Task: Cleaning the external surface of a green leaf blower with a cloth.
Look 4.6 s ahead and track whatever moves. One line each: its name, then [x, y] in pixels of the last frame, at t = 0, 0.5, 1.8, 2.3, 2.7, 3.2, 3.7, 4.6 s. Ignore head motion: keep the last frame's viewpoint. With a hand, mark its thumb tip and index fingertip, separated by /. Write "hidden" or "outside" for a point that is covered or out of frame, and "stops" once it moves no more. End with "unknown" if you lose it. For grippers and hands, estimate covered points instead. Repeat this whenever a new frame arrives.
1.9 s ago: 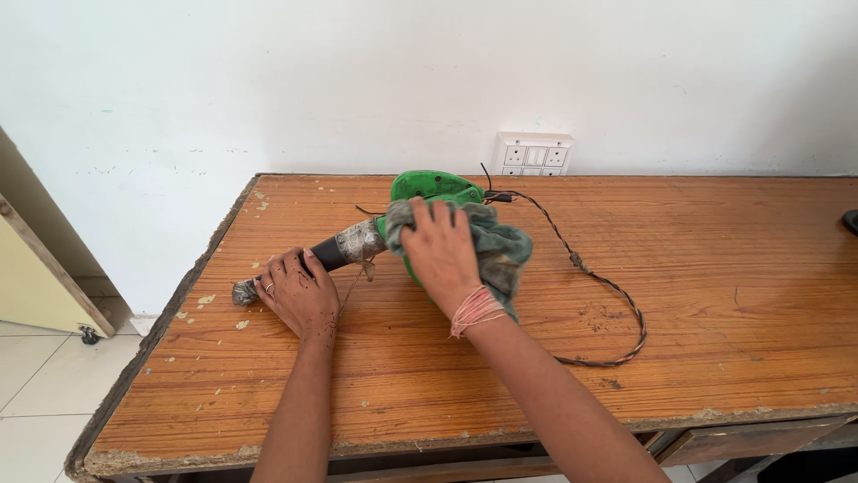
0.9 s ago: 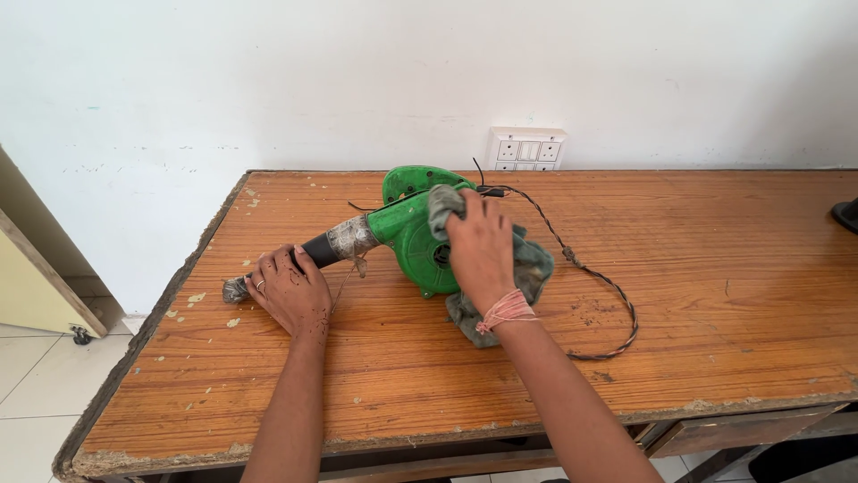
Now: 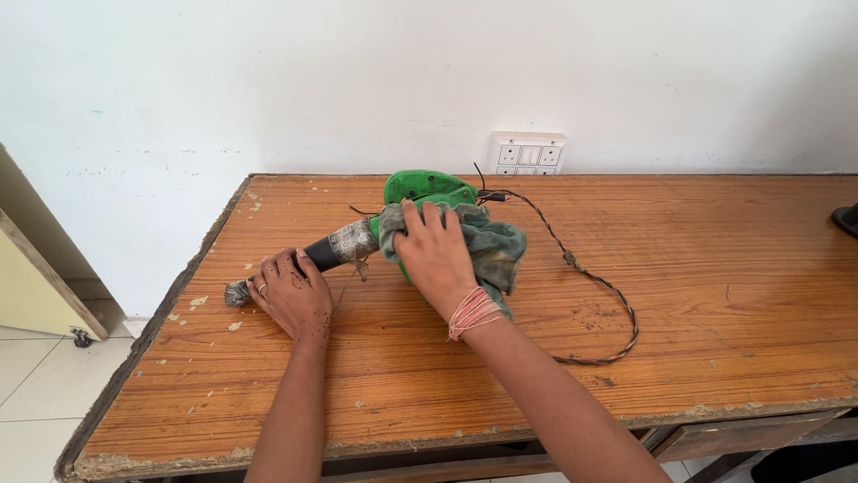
grey-green cloth: [466, 247] [500, 272] [433, 249] [474, 260] [449, 243] [491, 284] [487, 268] [462, 245]
right hand: [408, 246]/[411, 242] [471, 235]/[465, 228] [382, 251]/[379, 247] [434, 222]/[436, 218] [400, 244]/[397, 237] [486, 263]/[478, 234] [455, 237]/[451, 232] [406, 244]/[406, 241]

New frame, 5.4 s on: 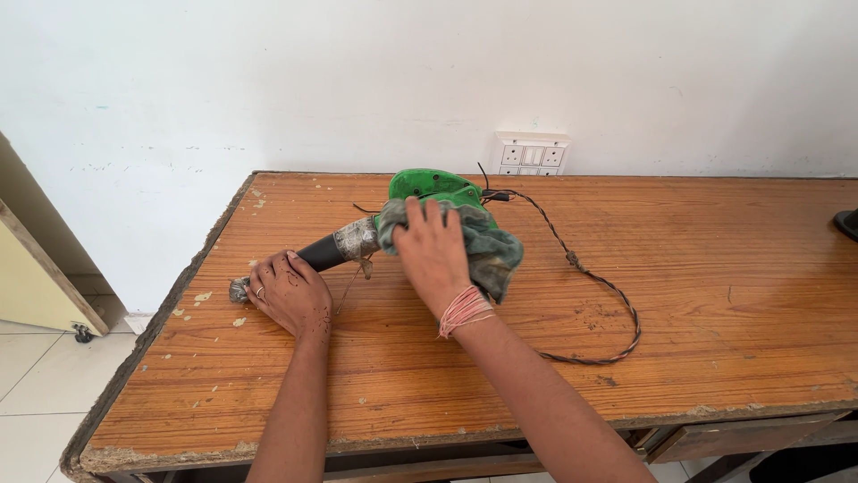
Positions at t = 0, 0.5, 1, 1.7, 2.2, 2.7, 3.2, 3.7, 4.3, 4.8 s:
grey-green cloth: [461, 244] [498, 292] [498, 281] [490, 292] [488, 298] [486, 305] [487, 305] [484, 303] [479, 266] [496, 275]
right hand: [412, 242]/[409, 237] [496, 271]/[496, 245] [491, 254]/[489, 228] [484, 268]/[495, 240] [486, 272]/[499, 249] [487, 279]/[502, 255] [487, 279]/[504, 250] [485, 273]/[500, 248] [433, 242]/[435, 241] [468, 235]/[466, 229]

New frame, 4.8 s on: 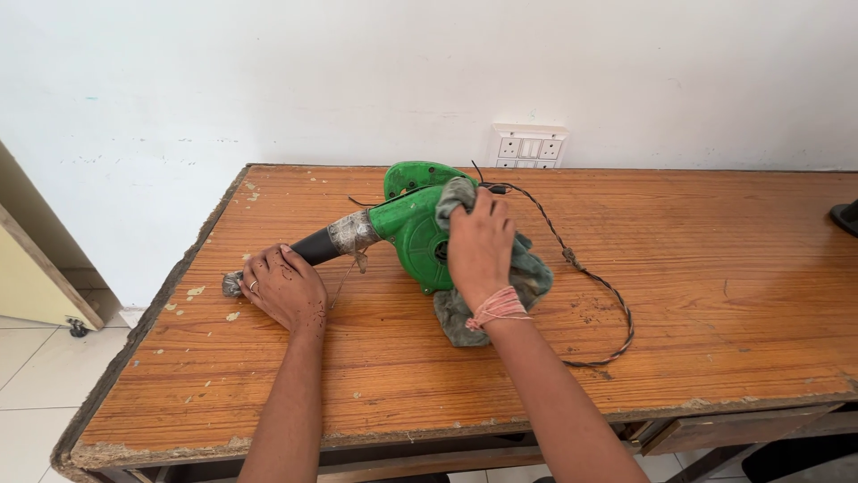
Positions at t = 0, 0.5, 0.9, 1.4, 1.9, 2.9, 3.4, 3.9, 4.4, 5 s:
grey-green cloth: [491, 266] [469, 251] [485, 291] [487, 284] [484, 293] [467, 243] [493, 298] [488, 269] [486, 300] [450, 235]
right hand: [463, 226]/[461, 220] [420, 226]/[418, 225] [490, 261]/[496, 235] [490, 253]/[495, 227] [485, 264]/[497, 240] [415, 233]/[415, 233] [495, 270]/[498, 246] [476, 240]/[470, 219] [490, 266]/[499, 242] [396, 238]/[397, 235]

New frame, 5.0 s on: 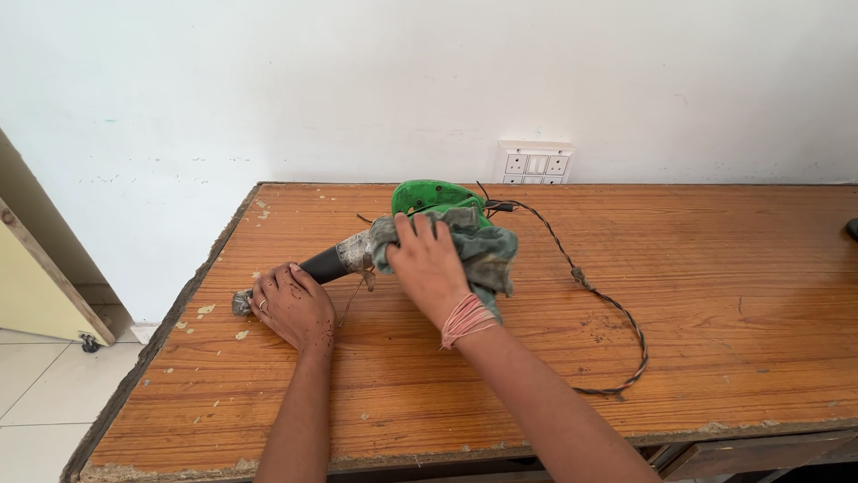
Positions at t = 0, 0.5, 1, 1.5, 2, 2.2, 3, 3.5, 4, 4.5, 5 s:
grey-green cloth: [456, 255] [456, 251] [467, 269] [499, 299] [493, 311] [491, 308] [490, 300] [492, 287] [482, 277] [499, 310] [494, 290]
right hand: [402, 258]/[404, 255] [407, 251]/[404, 241] [424, 243]/[424, 243] [499, 280]/[498, 253] [487, 298]/[504, 274] [487, 288]/[502, 261] [487, 276]/[497, 248] [467, 254]/[466, 247] [442, 240]/[440, 237] [500, 277]/[500, 256] [489, 260]/[483, 244]

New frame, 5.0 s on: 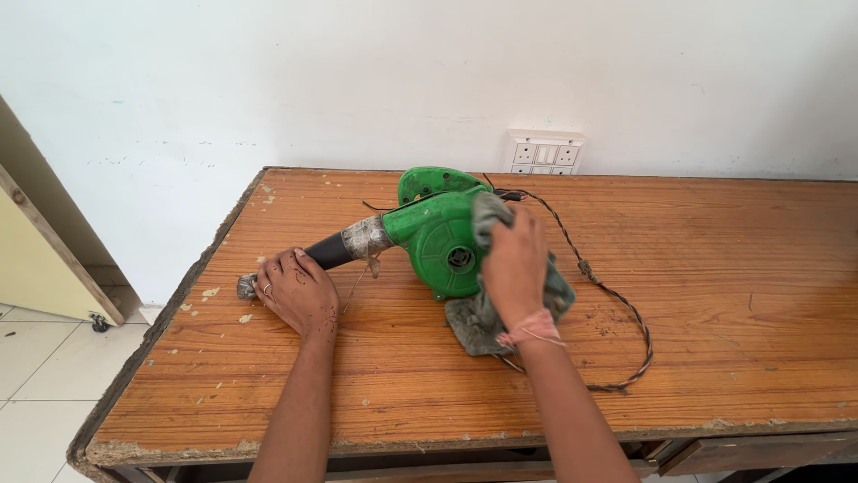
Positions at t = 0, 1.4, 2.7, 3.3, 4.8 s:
grey-green cloth: [504, 279] [496, 264] [504, 281] [497, 266] [503, 308]
right hand: [500, 248]/[494, 232] [456, 230]/[452, 227] [497, 259]/[490, 237] [455, 236]/[452, 235] [499, 288]/[515, 268]

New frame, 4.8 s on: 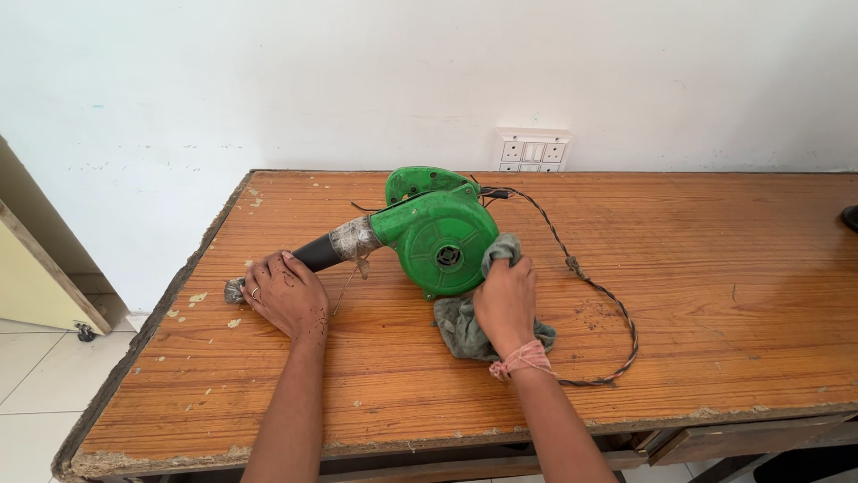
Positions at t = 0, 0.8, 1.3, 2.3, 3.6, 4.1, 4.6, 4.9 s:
grey-green cloth: [491, 306] [495, 271] [463, 249] [500, 265] [457, 249] [501, 297] [493, 282] [492, 298]
right hand: [487, 286]/[502, 266] [473, 235]/[471, 228] [410, 236]/[413, 236] [470, 231]/[467, 229] [407, 239]/[409, 240] [506, 274]/[502, 245] [488, 259]/[487, 240] [488, 272]/[497, 246]

